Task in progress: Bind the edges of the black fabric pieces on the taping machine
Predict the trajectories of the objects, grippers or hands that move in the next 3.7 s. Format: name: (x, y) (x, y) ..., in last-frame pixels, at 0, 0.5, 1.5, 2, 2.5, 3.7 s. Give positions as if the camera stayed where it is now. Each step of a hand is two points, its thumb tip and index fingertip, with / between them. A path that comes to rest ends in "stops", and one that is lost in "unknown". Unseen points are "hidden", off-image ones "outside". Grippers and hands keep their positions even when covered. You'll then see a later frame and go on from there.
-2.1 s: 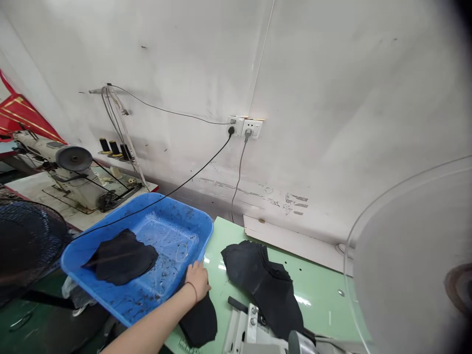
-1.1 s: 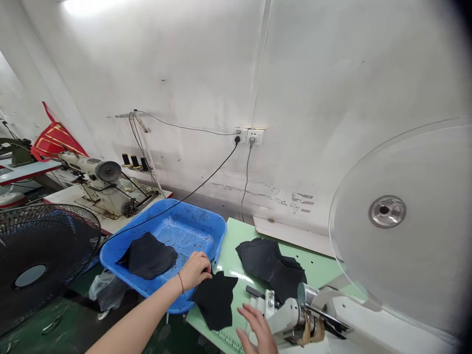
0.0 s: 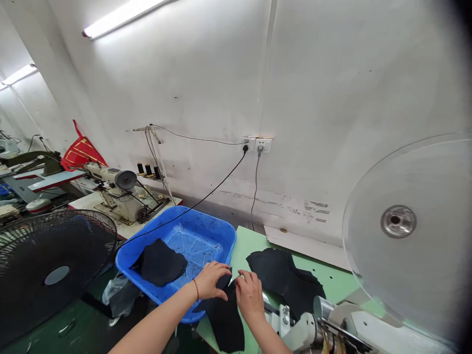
black fabric piece: (226, 320) (226, 306) (218, 294) (219, 309) outside outside
left hand: (229, 301)/(230, 279) (221, 291)/(220, 280) (196, 282)/(198, 278) (215, 353)/(217, 285) outside outside
right hand: (239, 284)/(233, 286) (238, 292)/(239, 287) (230, 287)/(230, 269) (227, 326)/(228, 335) outside outside

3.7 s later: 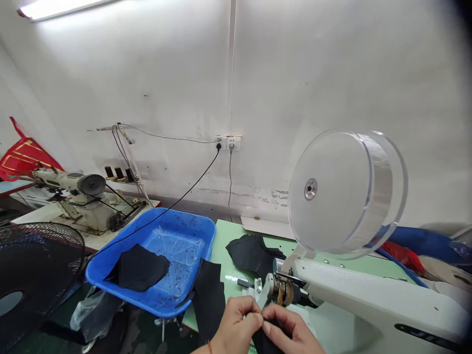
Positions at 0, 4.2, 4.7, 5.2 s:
black fabric piece: (266, 340) (258, 249) (254, 254) (254, 254)
black fabric piece: (209, 298) (209, 298) (211, 291) (230, 304)
left hand: (259, 316)/(254, 327) (246, 255)/(245, 259) (208, 260)/(208, 260) (234, 292)/(236, 292)

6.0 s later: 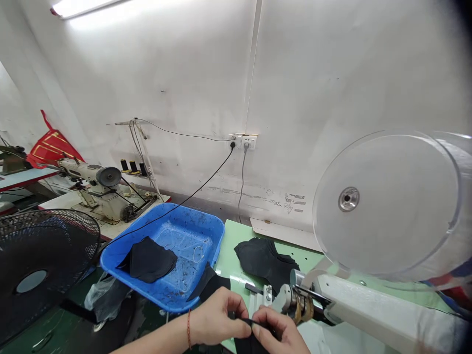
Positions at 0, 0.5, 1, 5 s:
black fabric piece: (249, 342) (253, 347) (251, 344) (298, 333)
left hand: (248, 334)/(246, 327) (250, 333)/(253, 333) (256, 330)/(253, 329) (264, 324)/(261, 317)
right hand: (251, 321)/(252, 333) (258, 328)/(260, 339) (257, 321)/(264, 336) unknown

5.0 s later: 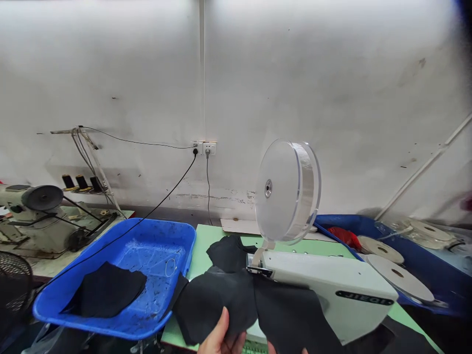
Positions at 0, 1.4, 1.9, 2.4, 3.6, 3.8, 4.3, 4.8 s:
black fabric piece: (254, 307) (255, 274) (233, 236) (227, 232) (235, 247) (232, 249) (232, 254) (232, 254)
black fabric piece: (179, 290) (179, 290) (179, 290) (179, 290) (179, 290) (179, 290) (191, 304) (215, 310)
left hand: (227, 310)/(225, 304) (227, 280)/(228, 277) (228, 246)/(234, 247) (222, 236)/(232, 240) (225, 257)/(221, 252) (223, 265)/(212, 253) (186, 288)/(185, 284) (217, 323)/(218, 299)

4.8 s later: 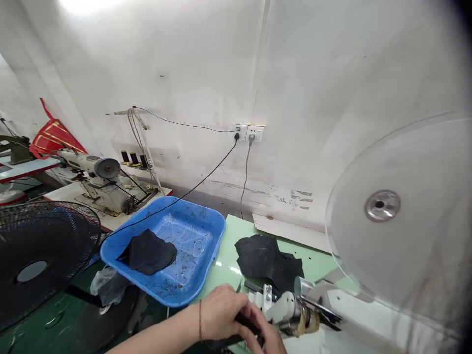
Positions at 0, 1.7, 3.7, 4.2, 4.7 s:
black fabric piece: (247, 327) outside outside outside (306, 351)
left hand: (247, 341)/(250, 313) outside (283, 340)/(280, 348) (305, 307)/(290, 319) (304, 300)/(284, 307)

